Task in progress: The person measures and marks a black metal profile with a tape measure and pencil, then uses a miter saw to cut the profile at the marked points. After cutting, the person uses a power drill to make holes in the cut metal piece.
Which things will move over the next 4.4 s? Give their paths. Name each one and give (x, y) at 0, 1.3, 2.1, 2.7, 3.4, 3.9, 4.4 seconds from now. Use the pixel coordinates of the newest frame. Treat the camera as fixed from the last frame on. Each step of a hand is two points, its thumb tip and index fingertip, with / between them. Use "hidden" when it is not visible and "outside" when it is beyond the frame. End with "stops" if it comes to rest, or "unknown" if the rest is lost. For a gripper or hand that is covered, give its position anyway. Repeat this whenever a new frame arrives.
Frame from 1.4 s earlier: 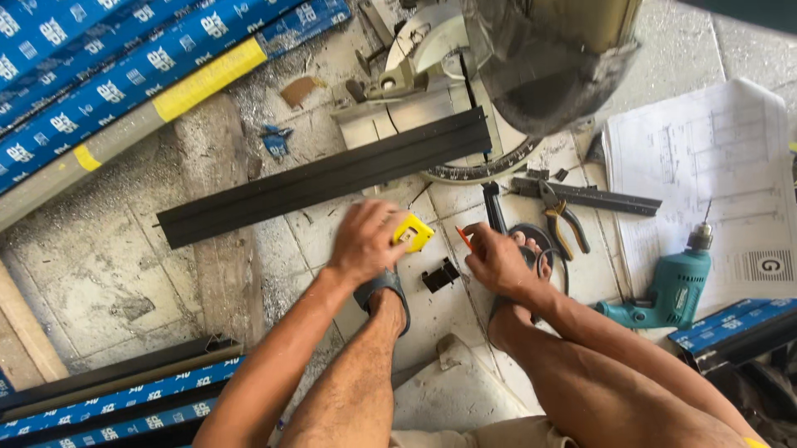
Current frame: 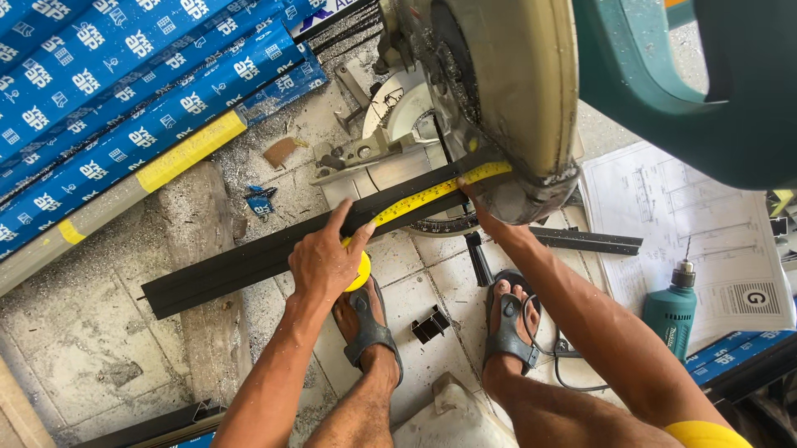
yellow tape measure: (354, 270) (347, 264) (348, 263) (350, 264) (350, 276) (412, 304) (412, 309)
orange pencil: (466, 183) (460, 191) (462, 194) (464, 192) (492, 302) (450, 330) (450, 330)
left hand: (368, 226)/(346, 205) (352, 217)/(346, 205) (353, 217)/(347, 204) (353, 218)/(348, 204) (365, 235)/(360, 204) (424, 276)/(417, 262) (307, 278)/(298, 239)
right hand: (462, 176)/(465, 176) (430, 199)/(424, 192) (434, 197)/(427, 192) (436, 193)/(428, 189) (440, 267)/(447, 277) (534, 317)/(524, 287) unknown

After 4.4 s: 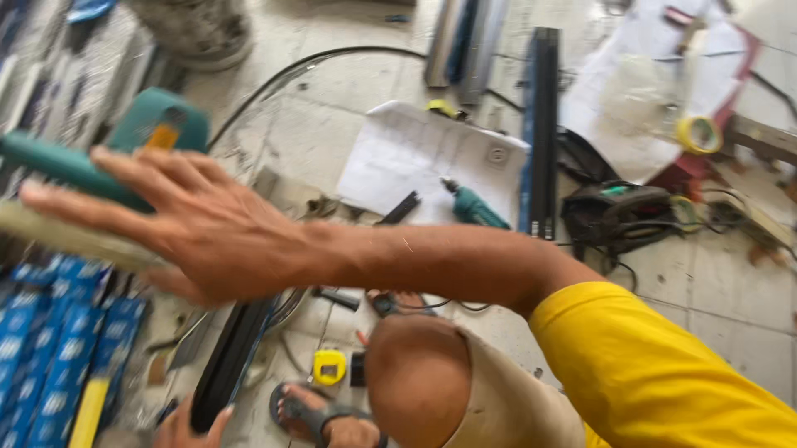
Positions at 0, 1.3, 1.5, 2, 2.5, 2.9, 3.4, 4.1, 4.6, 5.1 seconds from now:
long black metal profile with blue film: (212, 398) (213, 367) stops
miter saw with teal handle: (93, 205) (157, 252) (167, 254) (196, 249) (194, 251) (198, 249) stops
left hand: (229, 413)/(195, 393) (243, 346)/(201, 335) (247, 348)/(206, 337) (247, 351)/(207, 339) (245, 352)/(206, 341) stops
right hand: (117, 270)/(62, 198) (208, 243)/(129, 176) (227, 245)/(145, 185) (263, 245)/(210, 192) (265, 248)/(213, 197) (269, 246)/(221, 196) (271, 247)/(221, 198) (274, 247)/(228, 199) (282, 248)/(228, 206) (284, 247)/(233, 208)

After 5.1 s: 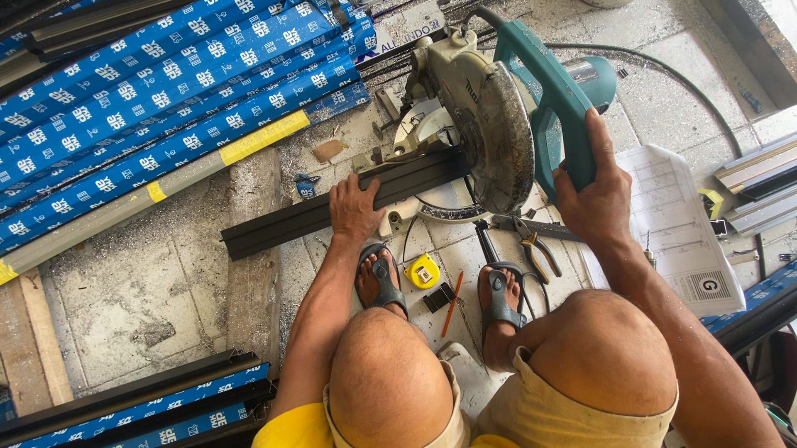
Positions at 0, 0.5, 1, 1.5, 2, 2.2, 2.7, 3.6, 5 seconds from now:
miter saw with teal handle: (509, 117) (509, 117) (510, 115) (511, 109) (509, 113) (510, 114) (510, 118) (509, 120) (507, 37)
left hand: (385, 209)/(378, 179) (384, 208)/(378, 179) (383, 209)/(377, 180) (374, 217)/(366, 185) (374, 216)/(366, 184) (373, 216)/(366, 184) (372, 215)/(367, 184) (371, 215)/(367, 183) (391, 213)/(360, 180)
right hand: (561, 175)/(592, 112) (563, 177)/(595, 114) (561, 171)/(593, 106) (568, 150)/(601, 68) (565, 160)/(599, 89) (564, 162)/(596, 93) (564, 175)/(596, 108) (561, 176)/(593, 113) outside

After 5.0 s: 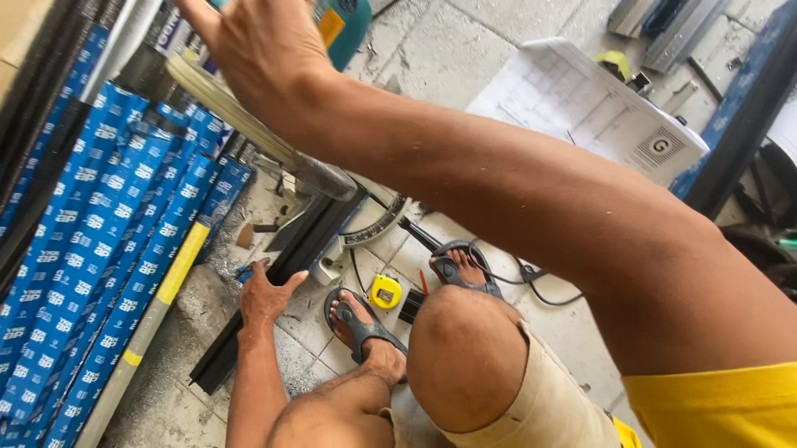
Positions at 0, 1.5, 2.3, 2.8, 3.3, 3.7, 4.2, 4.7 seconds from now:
long black metal profile with blue film: (276, 281) (343, 319) (336, 316) (325, 307) (322, 311) (340, 309) (339, 318) (337, 335)
miter saw with teal handle: (255, 93) (269, 109) stops
pliers with yellow and black handles: hidden (475, 235) (478, 242) (470, 240) (473, 238) (477, 252) (467, 250) (458, 263)
left hand: (304, 275)/(267, 259) (383, 295)/(354, 303) (378, 302)/(356, 299) (365, 296)/(346, 289) (361, 293)/(341, 291) (380, 295)/(367, 287) (378, 296)/(364, 288) (376, 323)/(368, 313)
right hand: (269, 11)/outside (475, 258)/(488, 257) (479, 261)/(478, 257) (464, 263)/(464, 260) (463, 256)/(469, 251) (467, 269)/(468, 261) (453, 264)/(462, 269) (452, 273)/(457, 270)

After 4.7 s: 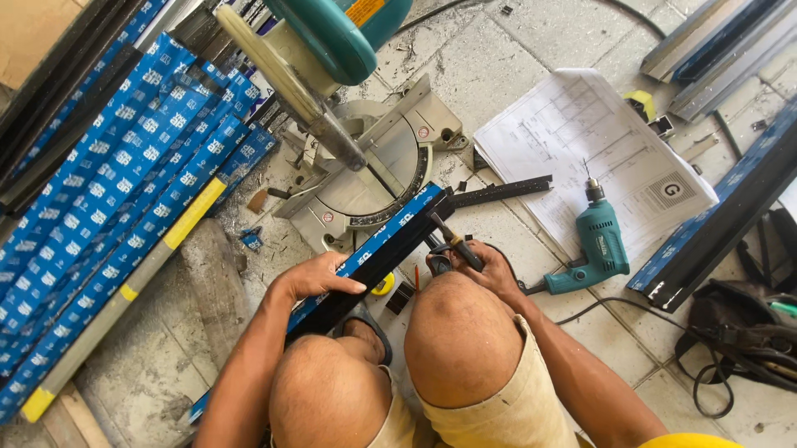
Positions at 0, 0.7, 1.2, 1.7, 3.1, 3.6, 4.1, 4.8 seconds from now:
long black metal profile with blue film: (331, 296) (316, 276) (290, 288) (277, 286) stops
orange pencil: (416, 277) (416, 277) (416, 277) (416, 277) (416, 277) (416, 277) (415, 302) (389, 245)
pliers with yellow and black handles: (458, 245) (458, 245) (491, 235) stops
small black profile offcut: (400, 299) (400, 299) (400, 299) (393, 300) (354, 215) (358, 219) stops
left hand: (370, 293)/(364, 283) (357, 265)/(352, 254) (316, 245)/(310, 264) (300, 237)/(286, 234) (358, 223)/(324, 184) (355, 223)/(328, 187) stops
right hand: (452, 266)/(457, 263) (451, 261)/(461, 266) (488, 251)/(499, 229) (394, 292)/(381, 290) (356, 217)/(333, 187) (373, 216)/(363, 184) (417, 288)/(417, 289) (373, 250)/(379, 249)

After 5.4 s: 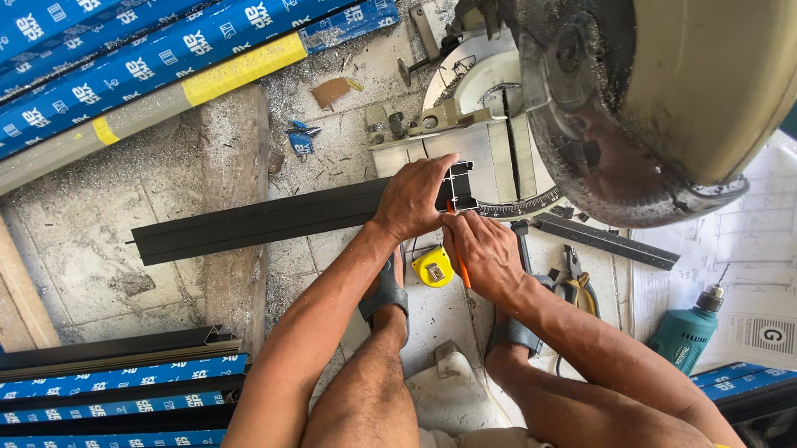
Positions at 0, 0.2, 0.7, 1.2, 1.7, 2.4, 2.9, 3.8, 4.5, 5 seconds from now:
long black metal profile with blue film: (301, 215) (301, 215) (301, 215) (301, 215) (301, 215) (301, 215) (342, 174) (351, 164) stops
orange pencil: (460, 249) (456, 247) (456, 246) (466, 245) (490, 290) (468, 317) stops
miter saw with teal handle: (679, 93) (679, 93) (679, 93) (679, 93) (679, 93) (679, 93) (717, 42) (650, 123) (638, 120) (639, 121)
small black profile offcut: (456, 187) (457, 187) (456, 185) (455, 186) (458, 185) (428, 328) (428, 328) hidden hidden hidden
left hand: (459, 210)/(457, 156) (456, 209)/(458, 157) (449, 205)/(457, 157) (453, 207)/(460, 158) (464, 207)/(461, 158) (416, 289)/(419, 263) (382, 206)/(379, 162) (401, 195)/(397, 148) stops
right hand: (444, 226)/(446, 224) (442, 226)/(446, 224) (444, 226)/(448, 225) (449, 224)/(449, 224) (469, 277)/(463, 266) (792, 321)/(771, 327) outside (721, 262)/outside (697, 263)/outside (695, 263)/outside

